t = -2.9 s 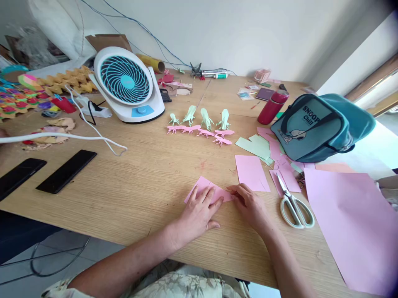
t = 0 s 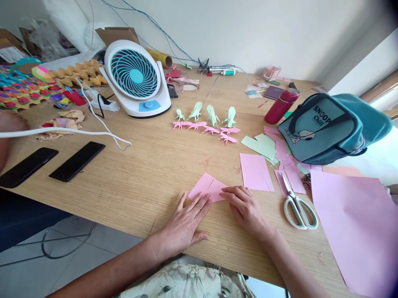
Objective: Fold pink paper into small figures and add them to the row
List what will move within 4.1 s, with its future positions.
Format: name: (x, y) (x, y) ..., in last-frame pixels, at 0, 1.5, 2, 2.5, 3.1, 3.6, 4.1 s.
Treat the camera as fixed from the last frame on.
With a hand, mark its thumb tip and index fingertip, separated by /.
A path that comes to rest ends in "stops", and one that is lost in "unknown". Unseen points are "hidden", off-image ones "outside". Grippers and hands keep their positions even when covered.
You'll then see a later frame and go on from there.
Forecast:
left hand: (208, 235)/(213, 203) (196, 199)/(205, 191) (197, 200)/(206, 190) (200, 210)/(208, 195) (199, 205)/(203, 187) (199, 184)/(198, 179) (194, 177)/(196, 176)
right hand: (231, 199)/(218, 195) (217, 215)/(208, 205) (225, 238)/(210, 224) (232, 243)/(215, 230) (221, 234)/(211, 224) (222, 234)/(211, 222) (222, 234)/(212, 219)

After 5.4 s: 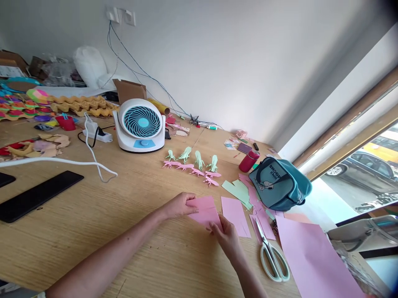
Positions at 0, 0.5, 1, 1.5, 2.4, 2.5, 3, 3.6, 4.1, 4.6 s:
pink paper piece with a pointed corner: (205, 210) (199, 203) (200, 208) (199, 210) (196, 199) (192, 202) (189, 226) (202, 206) (194, 217) (199, 212)
left hand: (201, 211)/(197, 209) (198, 208)/(197, 205) (200, 214)/(200, 212) (201, 212)/(199, 212) (189, 191)/(188, 195) (189, 191)/(188, 196) (203, 213)/(207, 216) (194, 196)/(204, 206) (200, 208)/(198, 211) (195, 200)/(195, 210)
right hand: (209, 221)/(208, 225) (204, 213)/(203, 218) (201, 218)/(198, 218) (202, 216)/(200, 221) (201, 221)/(201, 235) (206, 218)/(198, 231) (203, 218)/(200, 211) (213, 210)/(212, 217) (208, 213)/(206, 217) (211, 212)/(210, 215)

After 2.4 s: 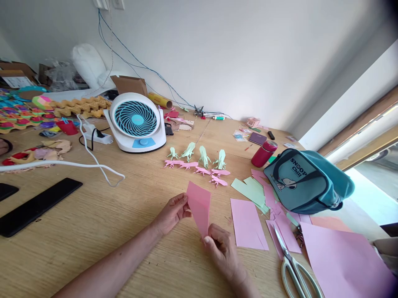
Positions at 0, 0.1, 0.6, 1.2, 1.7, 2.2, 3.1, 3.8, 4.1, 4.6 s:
pink paper piece with a pointed corner: (200, 207) (195, 210) (191, 240) (206, 215) (197, 228) (204, 221) (199, 232) (202, 227) stops
left hand: (190, 197)/(190, 202) (190, 198)/(190, 202) (207, 225)/(212, 226) (196, 204)/(209, 214) (204, 218)/(202, 220) (198, 208)/(199, 219) (205, 227)/(206, 226) (204, 220)/(203, 223) stops
right hand: (205, 235)/(207, 249) (210, 232)/(203, 245) (208, 231)/(204, 221) (220, 220)/(219, 227) (214, 224)/(212, 227) (217, 222)/(217, 224) (208, 229)/(210, 230) (213, 225)/(213, 228) stops

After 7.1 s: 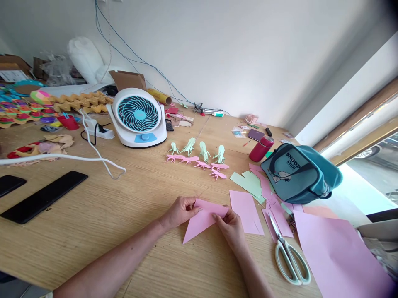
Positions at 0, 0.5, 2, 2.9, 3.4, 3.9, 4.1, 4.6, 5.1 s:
left hand: (200, 209)/(196, 214) (202, 209)/(207, 210) (195, 208)/(198, 211) (204, 212)/(203, 218) (206, 215)/(207, 216) (208, 218)/(208, 218) (206, 215)/(207, 218) (206, 211)/(206, 213) (207, 214)/(207, 216)
right hand: (214, 214)/(217, 217) (216, 213)/(213, 214) (215, 218)/(213, 222) (221, 212)/(218, 204) unknown

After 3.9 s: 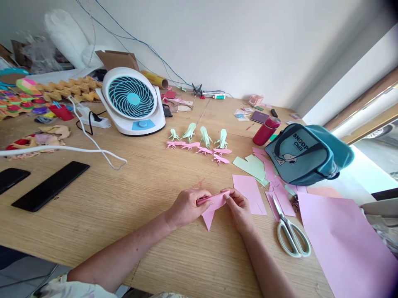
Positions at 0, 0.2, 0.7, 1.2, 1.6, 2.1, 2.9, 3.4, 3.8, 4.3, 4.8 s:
pink paper piece with a pointed corner: (211, 205) (211, 205) (209, 199) (213, 201) (210, 193) (217, 191) (209, 216) (211, 218) (212, 216) (210, 218) (209, 219)
left hand: (211, 201)/(211, 201) (209, 199)/(210, 201) (208, 195)/(209, 197) (210, 197)/(210, 199) (207, 198)/(207, 201) (217, 213)/(219, 204) (210, 196)/(209, 196) (212, 200)/(211, 200) (211, 198)/(211, 197) (211, 197)/(211, 198) (212, 200)/(208, 202)
right hand: (225, 195)/(222, 193) (222, 197)/(221, 194) (222, 196)/(223, 197) (220, 198)/(220, 200) (222, 195)/(224, 196) (217, 197)/(212, 199) (213, 204)/(210, 202) (213, 202)/(211, 205) (215, 201)/(212, 204) (214, 203)/(212, 205) (213, 204)/(210, 206)

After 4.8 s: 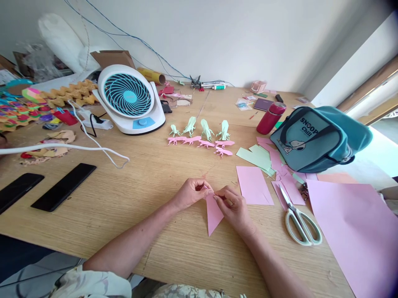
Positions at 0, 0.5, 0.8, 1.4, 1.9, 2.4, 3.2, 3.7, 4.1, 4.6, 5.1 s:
pink paper piece with a pointed corner: (213, 212) (210, 205) (211, 206) (211, 205) (210, 203) (208, 198) (212, 206) (209, 206) (210, 206) (204, 195) (208, 201)
left hand: (215, 193)/(212, 195) (211, 185)/(206, 189) (213, 189)/(209, 191) (214, 191)/(210, 193) (211, 189)/(208, 191) (209, 185)/(204, 187) (216, 194)/(213, 193) (215, 193)/(211, 194) (215, 194)/(214, 195) (208, 184)/(204, 186) (211, 186)/(207, 189)
right hand: (216, 197)/(214, 199) (216, 197)/(215, 199) (217, 196)/(214, 199) (217, 196)/(216, 199) (217, 196)/(215, 198) (220, 193)/(222, 201) (216, 196)/(218, 203) (216, 195)/(215, 198) (217, 196)/(217, 201) (220, 191)/(224, 200) (217, 194)/(219, 201)

